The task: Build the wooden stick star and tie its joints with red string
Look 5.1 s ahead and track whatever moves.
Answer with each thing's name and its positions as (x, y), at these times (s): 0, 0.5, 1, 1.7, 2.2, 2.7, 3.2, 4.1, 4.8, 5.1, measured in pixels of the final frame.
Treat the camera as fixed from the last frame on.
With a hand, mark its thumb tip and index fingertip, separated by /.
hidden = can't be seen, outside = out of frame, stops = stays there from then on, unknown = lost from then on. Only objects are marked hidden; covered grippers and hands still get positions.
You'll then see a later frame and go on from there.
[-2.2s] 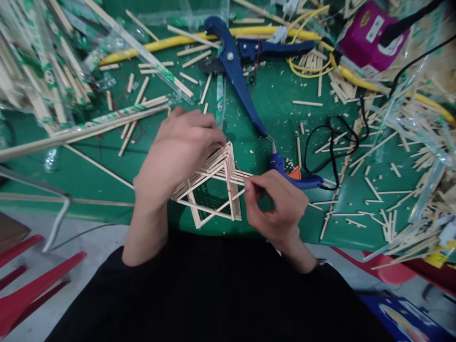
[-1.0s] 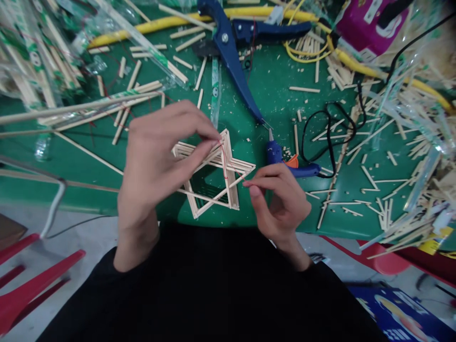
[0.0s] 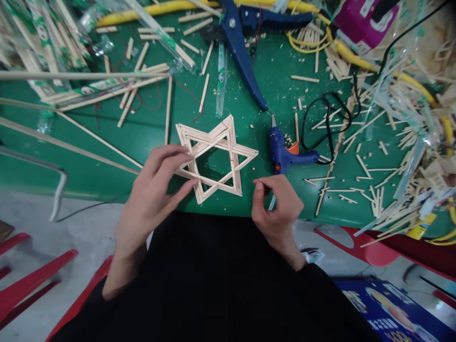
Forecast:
piece of red string: (249, 181) hidden hidden hidden hidden hidden (252, 172) (240, 177) (239, 191) (235, 191)
left hand: (195, 177)/(200, 157) (191, 174)/(194, 153) (192, 178)/(198, 162) (190, 182)/(197, 177) (192, 179)/(195, 161) (217, 182)/(216, 137) (247, 178)/(261, 177) (224, 170)/(246, 175) (238, 193)/(251, 199) (227, 190)/(242, 193)
right hand: (259, 183)/(252, 186) (233, 188)/(235, 176) (241, 179)/(238, 166) (251, 165)/(241, 154) (251, 150)/(241, 146) (300, 150)/(272, 168) (288, 169)/(276, 178) (243, 178)/(244, 186) (229, 203)/(227, 176) (231, 197)/(224, 194)

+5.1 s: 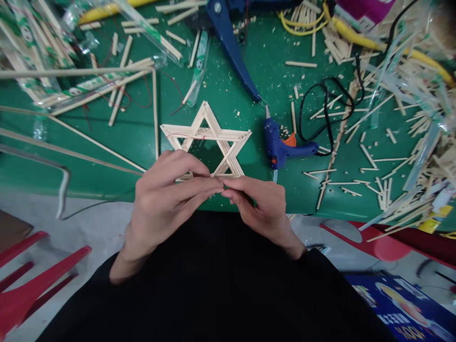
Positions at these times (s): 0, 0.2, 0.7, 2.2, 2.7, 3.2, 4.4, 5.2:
wooden stick star: (205, 150) (205, 150) (205, 150) (205, 148) (205, 148) (205, 150) (215, 150) (213, 150)
piece of red string: (224, 186) (222, 180) (220, 176) (220, 168) (225, 168) (222, 163) (222, 161) (232, 160)
left hand: (215, 186)/(230, 188) (206, 177)/(219, 177) (201, 159)/(208, 160) (218, 160)/(211, 172) (217, 162)/(211, 170) (220, 166)/(215, 176) (226, 169)/(218, 176) (226, 168)/(227, 167)
right hand: (221, 192)/(213, 190) (227, 185)/(221, 188) (235, 175)/(233, 188) (227, 170)/(227, 181) (235, 166)/(232, 174) (229, 158)/(228, 169) (218, 155)/(215, 162) (239, 160)/(231, 159)

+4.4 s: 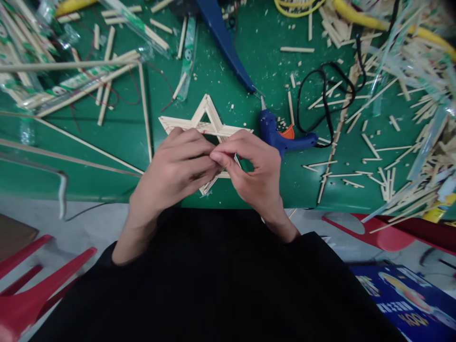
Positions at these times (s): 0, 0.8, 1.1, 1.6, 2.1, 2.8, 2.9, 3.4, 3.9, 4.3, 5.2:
piece of red string: (215, 157) (226, 156) (220, 159) (221, 157) (223, 158) (223, 158) (224, 159) (223, 160) (218, 163) (218, 161) (221, 157)
left hand: (220, 165)/(213, 173) (220, 164)/(222, 163) (217, 160)/(221, 163) (207, 159)/(224, 160) (200, 157)/(226, 159) (217, 154)/(219, 160) (218, 155)/(219, 163) (220, 161)/(224, 163) (218, 163)/(223, 163) (209, 156)/(222, 163) (221, 164)/(218, 168)
right hand: (211, 150)/(209, 158) (234, 156)/(225, 155) (220, 161)/(220, 161) (229, 160)/(218, 161) (233, 163)/(222, 163) (231, 163)/(222, 166) (231, 163)/(222, 166) (233, 163)/(222, 166) (221, 165)/(219, 168) (222, 161)/(218, 167) (230, 163)/(226, 170)

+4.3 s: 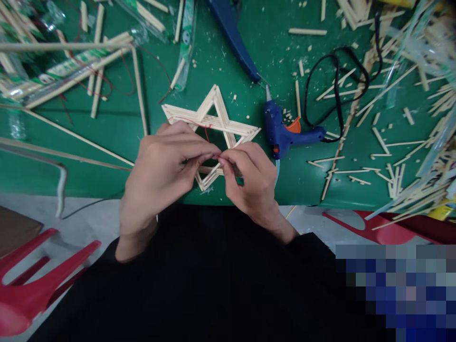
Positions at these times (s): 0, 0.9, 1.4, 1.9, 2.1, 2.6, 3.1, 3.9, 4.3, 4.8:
left hand: (209, 151)/(223, 158) (222, 159)/(219, 163) (219, 161)/(225, 162) (224, 160)/(225, 165) (222, 160)/(226, 164) (221, 156)/(216, 169) (220, 155)/(222, 161) (223, 155)/(226, 160) stops
right hand: (223, 156)/(219, 163) (231, 159)/(228, 166) (230, 158)/(225, 166) (226, 160)/(224, 169) (230, 160)/(226, 164) (229, 158)/(221, 162) (229, 159)/(225, 161) (231, 158)/(226, 161) stops

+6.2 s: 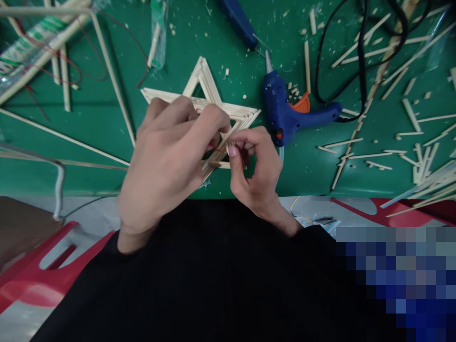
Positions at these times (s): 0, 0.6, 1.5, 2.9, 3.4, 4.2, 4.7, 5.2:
piece of red string: (224, 144) (217, 152) (220, 150) (216, 156) (214, 157) (217, 158) (213, 155) (212, 155)
left hand: (222, 138)/(226, 141) (201, 146)/(220, 146) (208, 145)/(220, 153) (206, 137)/(220, 149) (209, 137)/(223, 152) (208, 134)/(221, 151) (207, 135)/(226, 148) (203, 133)/(217, 145)
right hand: (233, 146)/(226, 147) (225, 153)/(220, 160) (232, 148)/(228, 157) (220, 156)/(228, 166) (219, 155)/(226, 170) (230, 166)/(221, 162) (220, 159)/(216, 163) (221, 157)/(213, 165)

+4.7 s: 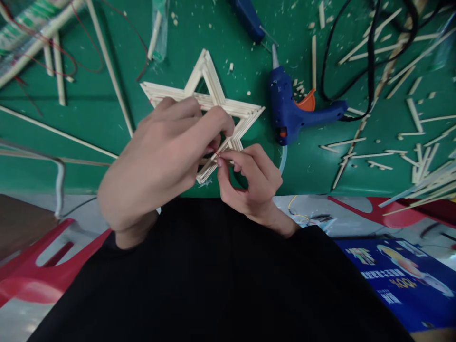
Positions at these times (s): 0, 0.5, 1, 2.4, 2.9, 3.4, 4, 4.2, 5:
piece of red string: (216, 154) (215, 154) (214, 152) (213, 149) (220, 155) (211, 151) (204, 142) (201, 141) (220, 159)
left hand: (211, 133)/(229, 146) (207, 131)/(220, 143) (197, 141)/(222, 148) unknown
right hand: (223, 157)/(219, 161) (224, 155)/(216, 164) (224, 154)/(217, 164) (227, 157)/(224, 169) stops

